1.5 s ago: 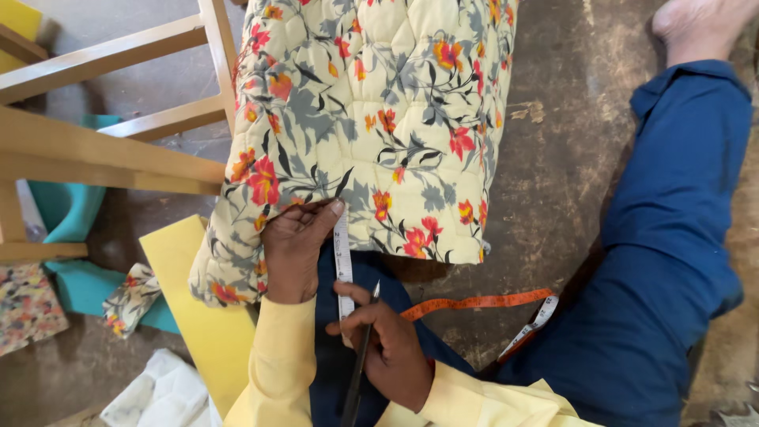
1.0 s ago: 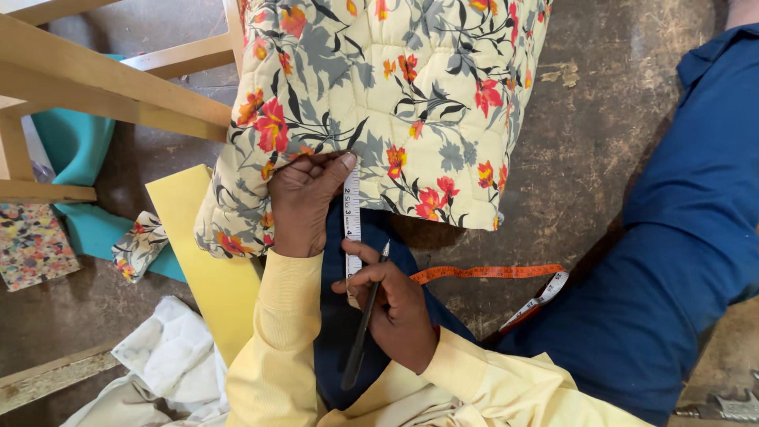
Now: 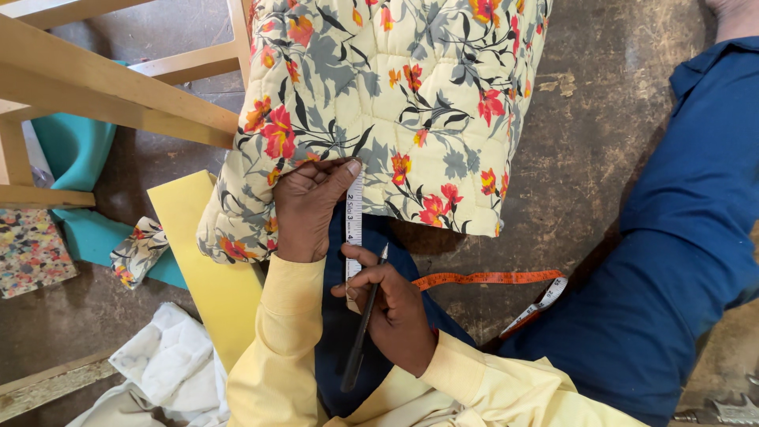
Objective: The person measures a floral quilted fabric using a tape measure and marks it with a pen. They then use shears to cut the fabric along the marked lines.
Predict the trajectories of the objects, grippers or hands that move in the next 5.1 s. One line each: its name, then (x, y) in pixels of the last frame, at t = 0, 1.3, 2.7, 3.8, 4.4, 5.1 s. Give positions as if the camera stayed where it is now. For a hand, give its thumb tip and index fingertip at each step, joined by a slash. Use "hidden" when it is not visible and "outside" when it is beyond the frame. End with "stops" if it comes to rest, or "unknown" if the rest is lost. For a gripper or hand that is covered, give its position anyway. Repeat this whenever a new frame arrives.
floral quilted fabric: (385, 101) (406, 90) (474, 107) (492, 121) stops
orange and white tape measure: (465, 279) (535, 273) (563, 229) (557, 247) stops
black pen: (365, 320) (515, 369) (573, 250) (570, 266) stops
left hand: (352, 169)/(350, 157) (481, 298)/(480, 287) (526, 209)/(540, 212) (553, 206)/(551, 206) (553, 207)/(549, 203) (549, 208)/(546, 208)
right hand: (353, 289)/(355, 284) (490, 323)/(503, 310) (571, 225)/(592, 226) (562, 245)/(582, 241) stops

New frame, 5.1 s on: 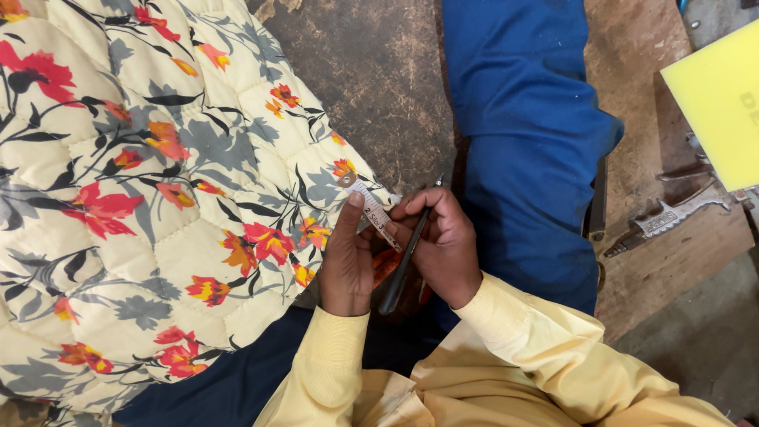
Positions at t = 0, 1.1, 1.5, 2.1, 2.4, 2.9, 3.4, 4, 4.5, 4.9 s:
floral quilted fabric: (154, 202) (123, 185) (128, 189) (124, 188) (124, 189) (121, 189) (98, 196) outside outside outside
orange and white tape measure: (388, 247) (389, 254) (391, 255) (388, 257) (388, 257) (389, 257) (397, 251) (406, 245) (389, 258) (389, 258)
black pen: (409, 251) (440, 223) (442, 225) (428, 223) (428, 221) (432, 219) (429, 218) (426, 201) hidden hidden
left hand: (352, 202)/(359, 191) (351, 200)/(355, 187) (351, 203)/(356, 188) (352, 204)/(360, 198) (351, 204)/(361, 196) (350, 202)/(361, 197) (349, 199)/(366, 195) (356, 219)/(368, 203) (287, 268)/(312, 235) (251, 325)/(276, 305)
right hand: (391, 229)/(410, 211) (396, 200)/(375, 178) (401, 196)/(383, 184) (386, 197)/(372, 182) (385, 196)/(370, 180) (387, 196)/(372, 182) (385, 193)/(370, 180) (394, 180)/(401, 154) (367, 115)/(369, 87) (305, 125)/(292, 95)

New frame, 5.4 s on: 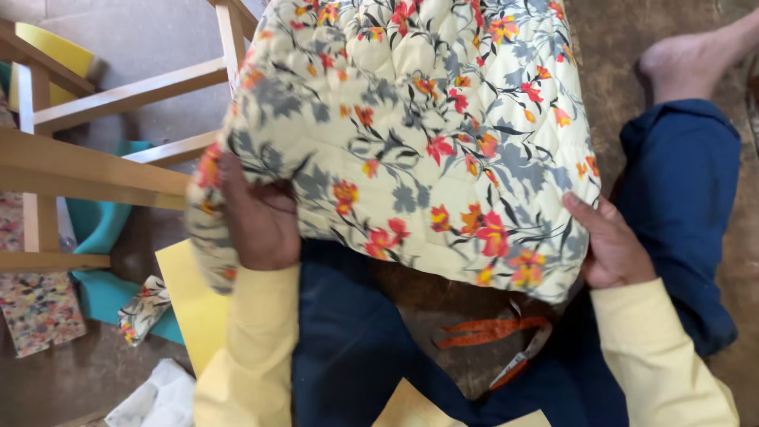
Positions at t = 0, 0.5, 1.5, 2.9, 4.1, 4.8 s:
floral quilted fabric: (409, 136) (360, 145) (379, 159) (402, 140) (364, 170) (371, 169)
brass-handled shears: (713, 409) (713, 409) (713, 409) hidden (621, 314) (572, 264)
left hand: (223, 164)/(245, 127) (304, 248)/(319, 224) (500, 267)/(493, 257) (481, 260)/(476, 243) (487, 269)/(481, 251) (489, 269)/(476, 246)
right hand: (558, 199)/(544, 177) (501, 201)/(483, 193) outside outside (641, 341)/(653, 371) (623, 328)/(621, 298)

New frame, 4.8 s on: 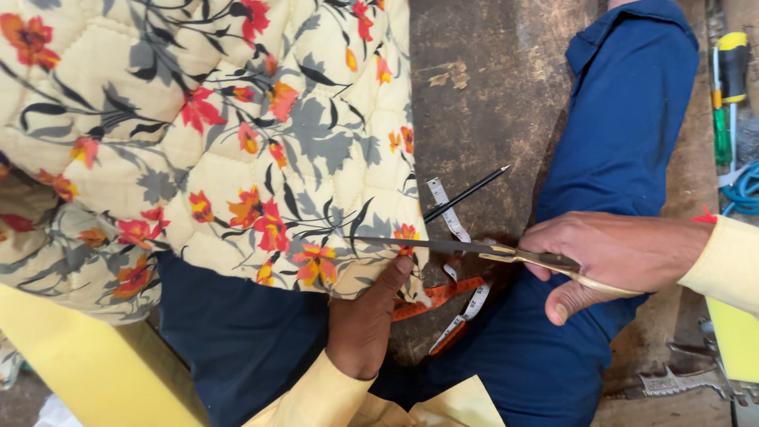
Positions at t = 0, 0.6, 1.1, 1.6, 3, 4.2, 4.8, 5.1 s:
floral quilted fabric: (219, 142) (196, 152) (187, 149) (195, 141) (194, 159) (213, 137) (200, 139) (199, 131)
brass-handled shears: (498, 251) (505, 249) (498, 247) (503, 240) (501, 249) (474, 252) (471, 255) (455, 256)
left hand: (402, 262)/(387, 230) (403, 268)/(393, 236) (402, 269)/(402, 248) (320, 269)/(342, 252) (404, 269)/(390, 248) (442, 282)/(433, 271) (367, 276)/(365, 260) (376, 280)/(371, 263)
right hand: (554, 327)/(552, 276) (559, 316)/(573, 267) (540, 306)/(567, 264) (545, 300)/(569, 259) (545, 307)/(571, 262) (510, 308)/(539, 272) (509, 316)/(539, 277) (494, 321)/(518, 277)

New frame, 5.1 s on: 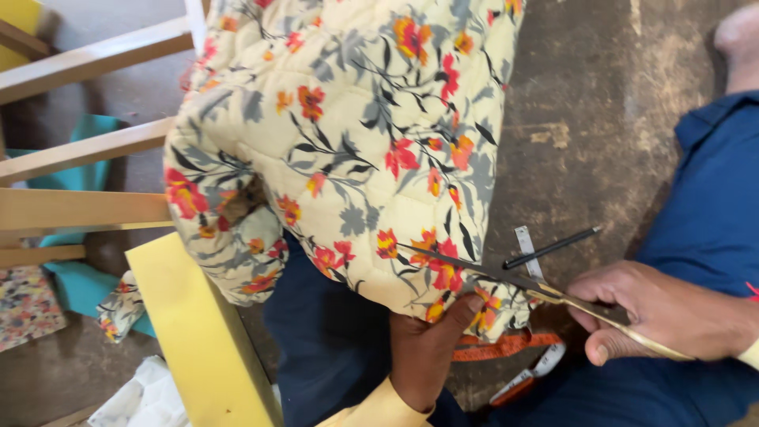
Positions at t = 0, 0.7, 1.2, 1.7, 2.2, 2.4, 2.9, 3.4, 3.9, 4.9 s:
floral quilted fabric: (350, 148) (356, 142) (361, 138) (375, 110) (378, 115) (378, 118) (381, 114) (386, 112) (388, 110) (357, 112)
brass-handled shears: (548, 293) (550, 291) (524, 283) (530, 276) (498, 278) (496, 274) (500, 270) (485, 273) (460, 261) (563, 304)
left hand: (474, 298)/(470, 282) (434, 279)/(439, 269) (457, 296)/(451, 271) (401, 299)/(390, 268) (406, 291)/(393, 270) (405, 291)/(394, 273) (412, 292)/(399, 275) (357, 276)/(343, 247) (365, 281)/(353, 254) (412, 371)/(418, 356)
right hand: (589, 362)/(615, 326) (586, 347)/(620, 324) (558, 345)/(589, 312) (560, 332)/(586, 305) (548, 355)/(563, 314) (532, 341)/(567, 309) (525, 332)/(538, 313) (516, 335)/(536, 311) (491, 326)/(526, 297) (598, 357)/(611, 333)

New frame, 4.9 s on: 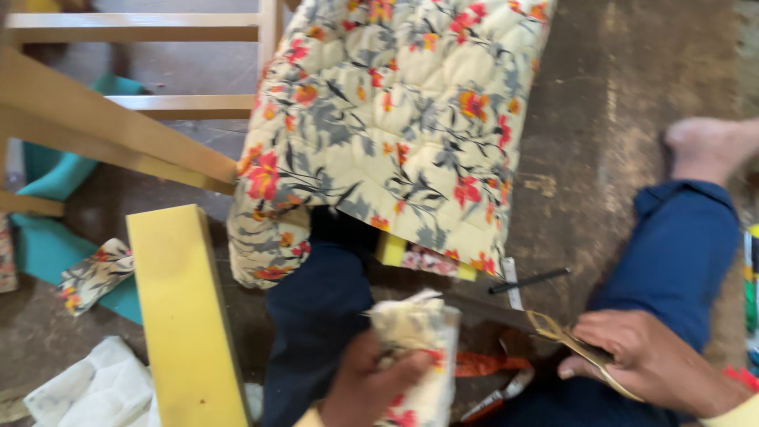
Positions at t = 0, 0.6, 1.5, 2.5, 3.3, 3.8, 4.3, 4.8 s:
floral quilted fabric: (391, 125) (391, 125) (391, 125) (391, 125) (337, 165) (438, 171) (460, 169) (459, 167)
black pen: (529, 281) (529, 281) (521, 269) hidden hidden hidden outside outside
brass-handled shears: (551, 330) outside outside stops
strip of floral quilted fabric: (417, 362) hidden hidden (119, 289) stops
left hand: (426, 361)/(432, 349) (380, 318)/(368, 300) (482, 301)/(484, 292) (302, 299)/(275, 304) (185, 236)/(216, 196) (411, 311)/(391, 298) (399, 236)/(419, 238) (353, 223)/(383, 231)
right hand: (578, 378)/(589, 359) outside (585, 413)/(600, 382) (686, 392)/(659, 374) outside/(749, 144) (626, 229)/(563, 231) (518, 269)/(504, 249) (493, 302)/(486, 277)

